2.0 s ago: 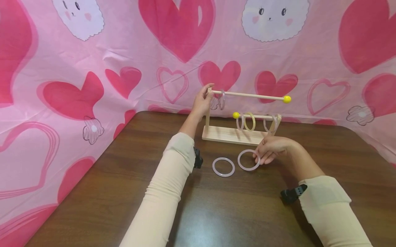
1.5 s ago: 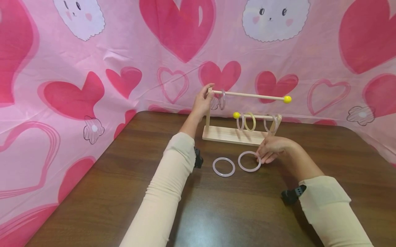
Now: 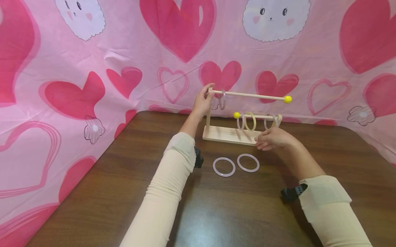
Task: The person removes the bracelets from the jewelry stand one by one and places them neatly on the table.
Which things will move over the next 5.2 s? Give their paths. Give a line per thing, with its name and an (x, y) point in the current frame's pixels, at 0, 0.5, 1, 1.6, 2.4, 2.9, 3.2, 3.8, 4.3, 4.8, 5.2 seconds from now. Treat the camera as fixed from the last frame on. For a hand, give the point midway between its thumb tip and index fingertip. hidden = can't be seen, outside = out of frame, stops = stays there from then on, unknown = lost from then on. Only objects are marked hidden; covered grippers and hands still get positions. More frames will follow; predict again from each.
right hand: (257, 140) (258, 119) (259, 106) (244, 102) (233, 103) (225, 104) (226, 103) (226, 102) (228, 101) (229, 101) (232, 100)

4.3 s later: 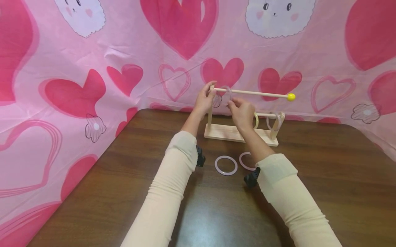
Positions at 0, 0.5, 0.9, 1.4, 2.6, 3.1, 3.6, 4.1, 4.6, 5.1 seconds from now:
translucent mauve bangle: (226, 96) (227, 96) (230, 94) (231, 95) (238, 95) (243, 94) (248, 94) (254, 95) (265, 94) (272, 93)
right hand: (230, 99) (231, 99) (234, 98) (235, 99) (242, 99) (246, 98) (252, 98) (258, 98) (268, 97) (273, 96)

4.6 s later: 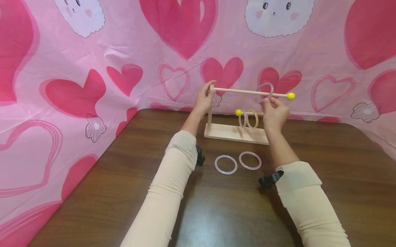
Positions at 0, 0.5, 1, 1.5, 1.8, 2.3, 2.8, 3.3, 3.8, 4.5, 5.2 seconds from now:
translucent mauve bangle: (265, 93) (271, 92) (275, 91) (283, 93) (287, 94) (298, 96) (315, 99) (320, 105) (317, 115) (302, 127) (291, 139)
right hand: (268, 96) (273, 96) (277, 95) (287, 97) (291, 98) (302, 99) (320, 104) (328, 108) (330, 117) (316, 129) (305, 140)

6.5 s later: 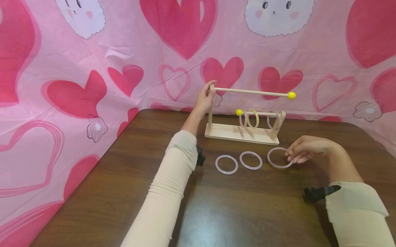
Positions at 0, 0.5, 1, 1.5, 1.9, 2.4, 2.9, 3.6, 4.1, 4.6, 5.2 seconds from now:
right hand: (290, 157) (290, 158) (289, 158) (289, 157) (289, 157) (289, 157) (286, 150) (272, 136) (260, 125) (253, 120) (247, 121)

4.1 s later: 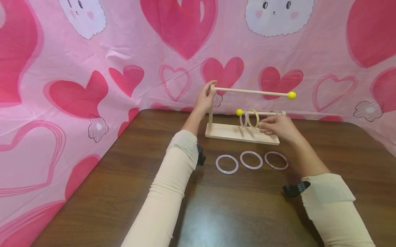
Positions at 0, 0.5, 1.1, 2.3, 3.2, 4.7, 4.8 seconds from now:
right hand: (260, 124) (253, 119) (247, 121) (247, 119) (246, 117) (255, 123) (257, 124)

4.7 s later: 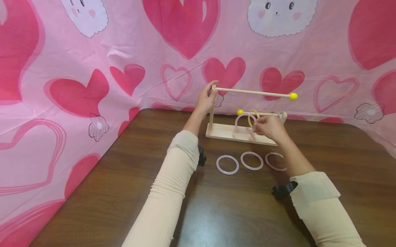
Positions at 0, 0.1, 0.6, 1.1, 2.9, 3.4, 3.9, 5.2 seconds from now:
pale pink bangle: (246, 123) (247, 123) (251, 124) (258, 125) hidden hidden (293, 133) (300, 155)
right hand: (257, 124) (258, 124) (262, 126) (269, 126) unknown

